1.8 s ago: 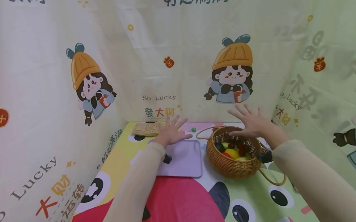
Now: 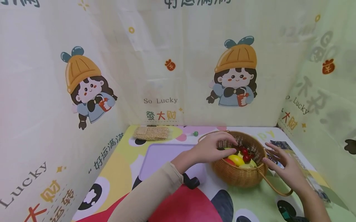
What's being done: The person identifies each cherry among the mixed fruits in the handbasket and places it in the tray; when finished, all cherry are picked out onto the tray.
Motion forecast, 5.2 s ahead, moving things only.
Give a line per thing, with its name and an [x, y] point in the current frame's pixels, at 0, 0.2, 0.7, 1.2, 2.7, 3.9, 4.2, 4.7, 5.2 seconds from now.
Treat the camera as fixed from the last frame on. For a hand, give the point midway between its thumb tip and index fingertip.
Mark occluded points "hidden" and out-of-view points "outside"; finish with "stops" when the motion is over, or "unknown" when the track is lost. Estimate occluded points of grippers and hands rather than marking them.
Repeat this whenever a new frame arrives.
dark purple cherry: hidden hidden hidden hidden hidden [191, 148] [184, 153] [186, 157] [189, 155]
left hand: [238, 150] [243, 149] [244, 151] [242, 151] [245, 149] [193, 151] [187, 156] [187, 160] [191, 159]
right hand: [267, 152] [267, 154] [267, 154] [267, 154] [268, 153] [272, 159] [274, 160] stops

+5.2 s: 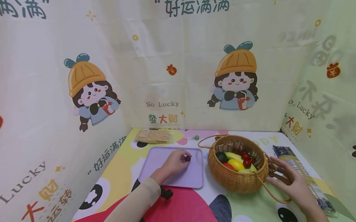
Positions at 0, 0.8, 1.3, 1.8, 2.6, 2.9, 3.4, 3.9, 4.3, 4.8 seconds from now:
left hand: [190, 162] [192, 162] [192, 158] [205, 153] [245, 153] [248, 155] [251, 164] [254, 168] [256, 171] [252, 164]

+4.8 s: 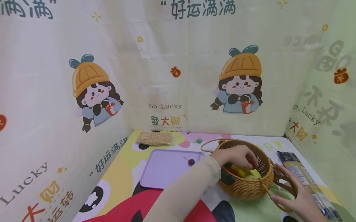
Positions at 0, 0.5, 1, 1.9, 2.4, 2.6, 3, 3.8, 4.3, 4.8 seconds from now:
red cherry: hidden [243, 157] [220, 156] [183, 157] [174, 155] [175, 158] stops
left hand: [257, 170] [245, 162] [224, 160] [186, 159] [176, 157] [176, 159] [177, 162] [176, 158] [196, 158] [234, 163]

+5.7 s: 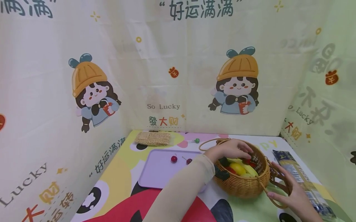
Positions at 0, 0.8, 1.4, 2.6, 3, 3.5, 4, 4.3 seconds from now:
red cherry: hidden hidden [255, 174] [247, 158] [225, 158] [173, 161] [158, 158] [160, 157]
left hand: [253, 157] [254, 169] [257, 176] [250, 160] [227, 159] [173, 162] [157, 159] [160, 158]

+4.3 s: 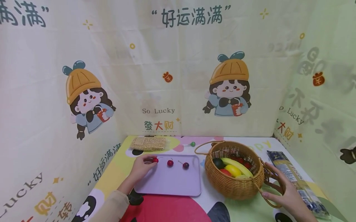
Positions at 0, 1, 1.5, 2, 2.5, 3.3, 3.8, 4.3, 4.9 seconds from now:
left hand: [156, 162] [157, 163] [167, 160] [197, 163] [236, 161] [245, 159] [244, 161] [241, 166] [241, 165]

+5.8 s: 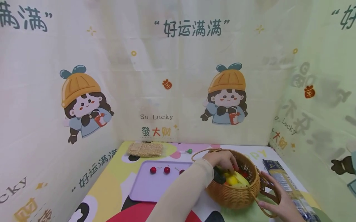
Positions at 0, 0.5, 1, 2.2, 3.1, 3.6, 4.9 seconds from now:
red cherry: hidden [237, 166] [229, 166] [181, 185] [182, 185] hidden hidden
left hand: [237, 173] [239, 167] [233, 168] [182, 188] [184, 186] [205, 182] [251, 175]

